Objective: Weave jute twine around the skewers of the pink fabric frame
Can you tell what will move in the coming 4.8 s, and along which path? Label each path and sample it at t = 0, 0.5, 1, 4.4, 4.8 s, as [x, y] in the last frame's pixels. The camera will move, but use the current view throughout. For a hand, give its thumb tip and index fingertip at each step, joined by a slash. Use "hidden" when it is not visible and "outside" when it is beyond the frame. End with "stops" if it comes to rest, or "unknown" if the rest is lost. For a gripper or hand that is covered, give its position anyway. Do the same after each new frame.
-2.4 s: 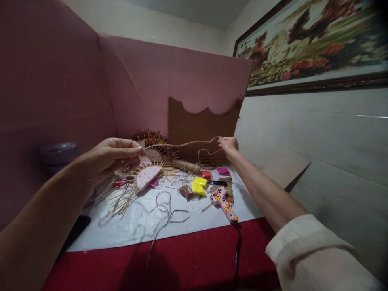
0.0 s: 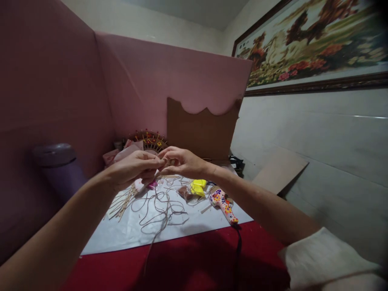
length of jute twine: [159, 178] [166, 135] [199, 160] hidden [168, 225]
right hand: [162, 172]/[164, 165] [201, 141]/[199, 142] [199, 146]/[199, 149] [168, 250]/[156, 226] [172, 222]/[178, 222]

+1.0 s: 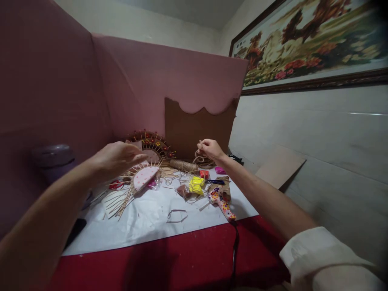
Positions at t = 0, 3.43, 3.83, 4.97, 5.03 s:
length of jute twine: [196, 158] hidden [166, 222] [180, 177] [179, 180]
right hand: [196, 144]/[197, 148] [166, 246]/[154, 223] [170, 219]/[176, 219] [200, 164]/[199, 172] [199, 168]/[197, 171]

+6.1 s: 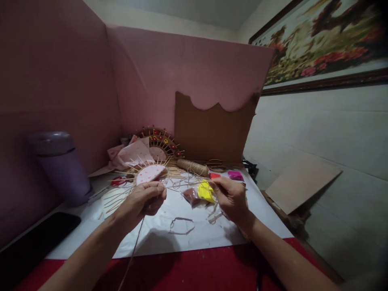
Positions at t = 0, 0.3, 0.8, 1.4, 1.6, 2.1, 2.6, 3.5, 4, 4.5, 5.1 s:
length of jute twine: [185, 185] [180, 180] [180, 212] [171, 165] [166, 140] [162, 164] [164, 177] [160, 181] [169, 169] [181, 158] [166, 168]
left hand: [165, 188]/[162, 199] [147, 179]/[143, 193] [173, 206]/[168, 222] [148, 179]/[148, 189] [146, 176]/[147, 185] [156, 183]/[155, 193] [160, 184]/[160, 195] [157, 184]/[156, 194] [156, 183]/[156, 192] stops
right hand: [212, 183]/[209, 187] [212, 185]/[209, 189] [185, 218]/[180, 195] [195, 157]/[194, 163] [184, 111]/[182, 118] [179, 158]/[168, 158] [167, 171]/[175, 176] [156, 175]/[164, 184] [183, 155]/[182, 157] [203, 139]/[203, 148] [176, 156]/[181, 164]

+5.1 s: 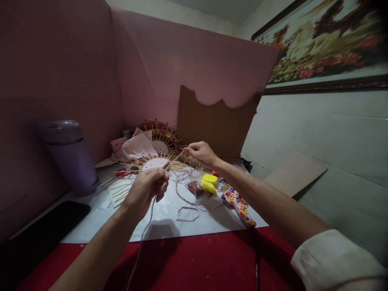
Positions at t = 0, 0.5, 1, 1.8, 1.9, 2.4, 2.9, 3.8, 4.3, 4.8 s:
length of jute twine: [175, 160] [171, 177] [182, 156] [176, 178] [176, 183] [186, 156] [171, 176] [176, 185] [185, 193] [190, 193]
left hand: [167, 173]/[167, 180] [167, 174]/[167, 182] [166, 174]/[166, 181] [167, 173]/[167, 181] [167, 172]/[167, 180] [165, 173]/[165, 181] [166, 173]/[166, 180] [167, 175]/[168, 184] [184, 192]/[181, 204] [183, 190]/[180, 203]
right hand: [183, 149]/[187, 157] [166, 168]/[162, 171] [196, 144]/[197, 151] [179, 168]/[176, 164] [173, 178]/[166, 168] [205, 146]/[204, 150] [165, 164]/[161, 166] [168, 170]/[162, 171] [189, 192]/[188, 197] [200, 197]/[200, 204]

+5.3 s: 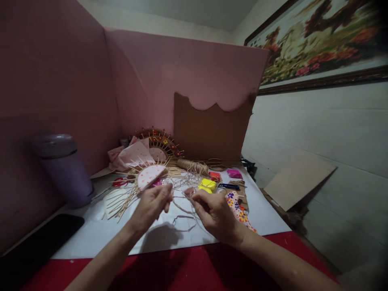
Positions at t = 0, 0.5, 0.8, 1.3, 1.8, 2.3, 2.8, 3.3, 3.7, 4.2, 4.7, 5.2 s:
pink fabric frame with skewers: [150, 175] [150, 175] [150, 175] [150, 175] [149, 172] [148, 172] [176, 169] [180, 173] [179, 171] [175, 172] [173, 173] [161, 173]
length of jute twine: [184, 200] [188, 210] [187, 209] [186, 208] [185, 205] [185, 205] [194, 201] [200, 205] [198, 207] [191, 209] stops
left hand: [171, 185]/[170, 201] [186, 201]/[177, 216] [181, 196]/[174, 211] [155, 189]/[155, 186] [147, 182]/[148, 179] [146, 181]/[144, 177] [168, 178]/[167, 176] [173, 182]/[172, 179] [171, 179]/[173, 178] [165, 179]/[168, 184] [164, 178]/[167, 185] [144, 167]/[149, 165]
right hand: [194, 201]/[194, 208] [194, 215]/[192, 218] [197, 215]/[196, 221] [198, 216]/[197, 222] [198, 219]/[195, 226] [198, 221]/[194, 227] [204, 189]/[204, 197] [216, 180]/[213, 184] [218, 177]/[216, 182] [210, 186]/[210, 188] [210, 189]/[209, 190] [208, 193]/[207, 196]

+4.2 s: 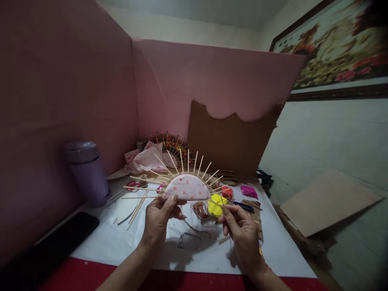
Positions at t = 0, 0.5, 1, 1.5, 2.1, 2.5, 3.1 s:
pink fabric frame with skewers: [187, 188] [184, 188] [173, 187] [178, 209] [194, 241] [195, 243] [175, 236]
length of jute twine: [200, 231] [199, 231] [201, 233] [212, 237] [210, 184] [194, 189] [218, 159]
left hand: [176, 196]/[179, 201] [175, 195]/[177, 201] [158, 182]/[163, 179] [170, 188]/[172, 192] [187, 210]/[185, 197] [188, 213]/[184, 194] [176, 203]/[173, 187]
right hand: [223, 209]/[222, 210] [222, 213]/[221, 212] [219, 216]/[217, 218] [233, 199]/[232, 201] [219, 182]/[215, 183] [195, 181]/[190, 182] [218, 132]/[216, 132]

